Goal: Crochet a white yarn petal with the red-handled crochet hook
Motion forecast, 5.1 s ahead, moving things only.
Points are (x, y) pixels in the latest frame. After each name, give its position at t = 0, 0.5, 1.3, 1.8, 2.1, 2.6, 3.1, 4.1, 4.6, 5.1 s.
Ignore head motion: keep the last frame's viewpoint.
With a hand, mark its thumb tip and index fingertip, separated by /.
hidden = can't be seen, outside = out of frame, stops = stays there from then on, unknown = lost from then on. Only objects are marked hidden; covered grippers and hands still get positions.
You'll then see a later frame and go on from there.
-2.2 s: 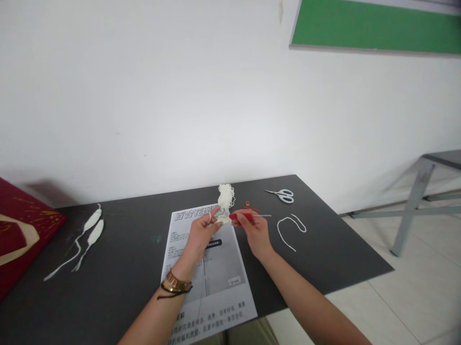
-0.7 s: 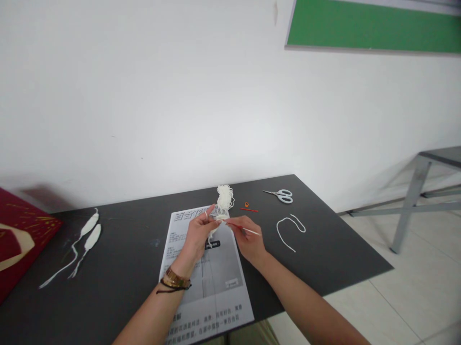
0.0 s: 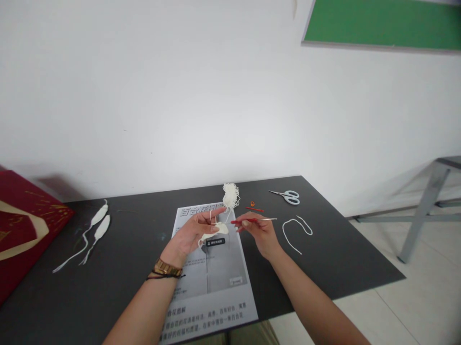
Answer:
left hand: (218, 221)/(222, 212) (216, 222)/(221, 222) (221, 225)/(226, 222) (225, 228)/(228, 217) (222, 225)/(227, 220) (223, 225)/(227, 223) (222, 225)/(226, 223) (221, 223)/(226, 221) (225, 227)/(227, 217) (223, 226)/(228, 216)
right hand: (242, 221)/(238, 221) (247, 220)/(243, 222) (245, 214)/(240, 217) (244, 213)/(240, 215) (247, 211)/(243, 214) (249, 210)/(246, 213) (251, 210)/(249, 212) (249, 211)/(246, 214) (243, 214)/(238, 215) (245, 212)/(241, 215)

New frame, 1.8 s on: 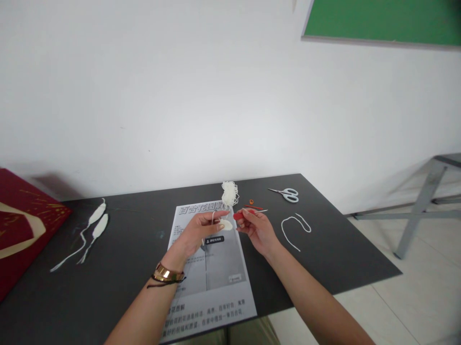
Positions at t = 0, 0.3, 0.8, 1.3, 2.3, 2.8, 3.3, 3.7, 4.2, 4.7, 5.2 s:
white crocheted yarn petal: (224, 225) (223, 227) (225, 227) (224, 228) (225, 227) (226, 224) (228, 223) (231, 237) (230, 234) (231, 224) (228, 222)
left hand: (224, 226)/(227, 215) (222, 223)/(226, 218) (222, 223)/(226, 221) (222, 223)/(226, 221) (221, 221)/(225, 219) (224, 225)/(227, 215) (223, 224)/(228, 214) (220, 234)/(226, 231) (221, 222)/(229, 221) (230, 223)/(227, 201) (226, 221)/(223, 204)
right hand: (243, 211)/(239, 213) (247, 208)/(243, 212) (249, 207)/(246, 211) (251, 208)/(248, 209) (249, 209)/(246, 212) (242, 212)/(238, 213) (245, 210)/(241, 213) (241, 213)/(234, 214) (243, 212)/(237, 215) (245, 209)/(240, 213) (241, 217)/(237, 215)

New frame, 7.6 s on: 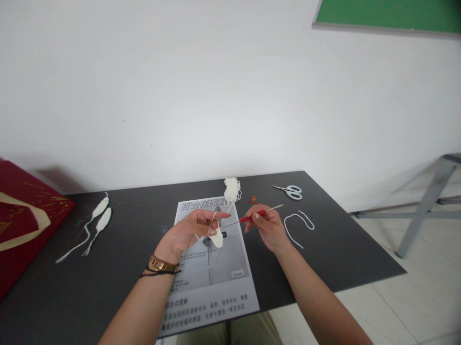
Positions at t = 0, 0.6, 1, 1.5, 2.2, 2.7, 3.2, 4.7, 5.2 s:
red-handled crochet hook: (252, 216) (241, 213) (239, 214) (241, 212) (237, 227) (241, 219) (245, 209) (248, 208) (244, 213)
white crocheted yarn petal: (216, 237) (228, 227) (230, 226) (229, 224) (226, 219) (226, 215) (231, 217) (233, 218) (228, 219)
left hand: (217, 233)/(228, 215) (227, 220)/(230, 212) (228, 216)/(232, 210) (232, 226)/(231, 204) (229, 213)/(226, 201) (231, 216)/(223, 192) (229, 218)/(229, 201) (234, 216)/(221, 188) (230, 217)/(214, 188)
right hand: (253, 214)/(249, 216) (243, 208)/(239, 211) (241, 208)/(238, 211) (243, 207)/(240, 212) (236, 225)/(229, 219) (239, 217)/(236, 210) (240, 211)/(239, 207) (241, 208)/(239, 208) (236, 214)/(235, 212)

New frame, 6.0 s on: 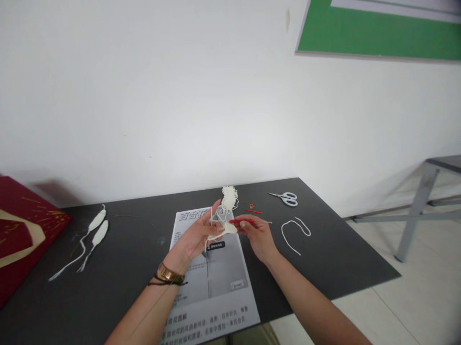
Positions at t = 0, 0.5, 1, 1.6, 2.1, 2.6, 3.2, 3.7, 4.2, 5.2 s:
red-handled crochet hook: (243, 221) (246, 222) (249, 223) (244, 233) (240, 238) (236, 240) (249, 226) (248, 220) (244, 225) (249, 223)
white crocheted yarn petal: (227, 229) (226, 242) (223, 245) (221, 240) (222, 222) (224, 221) (224, 230) (228, 232) (224, 229) (221, 238)
left hand: (223, 230)/(220, 203) (221, 240)/(225, 207) (219, 244)/(225, 210) (220, 239)/(222, 209) (217, 216)/(220, 210) (222, 222)/(205, 195) (222, 229)/(214, 199) (226, 233)/(220, 203) (228, 226)/(221, 205) (216, 239)/(227, 216)
right hand: (240, 222)/(235, 221) (247, 216)/(242, 222) (249, 218)/(245, 225) (237, 234)/(232, 237) (237, 239)/(227, 231) (234, 241)/(225, 234) (247, 224)/(240, 228) (249, 213)/(244, 220) (240, 224)/(235, 223) (248, 221)/(244, 223)

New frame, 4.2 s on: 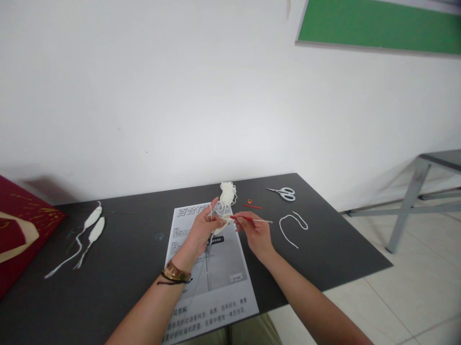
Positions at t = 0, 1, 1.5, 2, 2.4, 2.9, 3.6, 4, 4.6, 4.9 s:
red-handled crochet hook: (243, 218) (249, 216) (251, 219) (244, 216) (243, 215) (239, 230) (248, 217) (248, 220) (245, 219) (238, 218)
white crocheted yarn petal: (223, 223) (221, 231) (220, 241) (225, 232) (225, 222) (219, 224) (217, 235) (215, 244) (216, 251) (220, 234)
left hand: (227, 221)/(220, 199) (216, 233)/(226, 210) (216, 240)/(230, 218) (224, 234)/(229, 207) (226, 224)/(221, 199) (221, 213)/(222, 206) (214, 233)/(224, 215) (212, 241)/(225, 224) (215, 247)/(225, 234) (220, 236)/(228, 216)
right hand: (239, 218)/(234, 217) (248, 215)/(243, 217) (251, 216)/(247, 220) (245, 210)/(241, 215) (242, 212)/(239, 213) (237, 227)/(233, 223) (249, 215)/(243, 217) (248, 217)/(244, 221) (246, 213)/(242, 220) (240, 212)/(236, 217)

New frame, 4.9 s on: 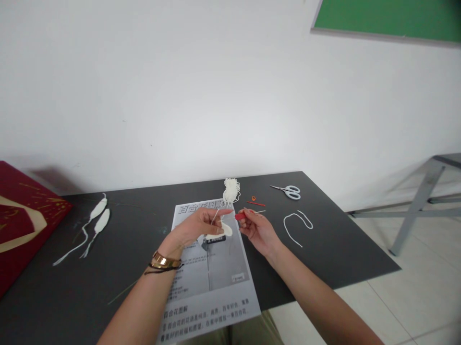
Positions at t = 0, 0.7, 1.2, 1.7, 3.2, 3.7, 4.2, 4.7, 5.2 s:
red-handled crochet hook: (243, 215) (233, 215) (227, 202) (227, 207) (232, 204) (236, 204) (235, 206) (235, 205) (236, 200)
white crocheted yarn petal: (224, 230) (224, 226) (216, 214) (215, 219) (215, 211) stops
left hand: (224, 232)/(233, 213) (224, 220)/(226, 218) (216, 218)/(223, 199) (213, 221)/(222, 203) (208, 198)/(220, 193) (218, 207)/(221, 189) (218, 205)/(219, 192) (220, 208)/(220, 191) (220, 209)/(219, 190)
right hand: (244, 209)/(241, 214) (232, 214)/(230, 213) (218, 210)/(219, 205) (217, 213)/(221, 209) (223, 206)/(226, 206) (225, 203)/(228, 203) (222, 205)/(225, 204) (223, 205)/(227, 204) (234, 197)/(229, 198)

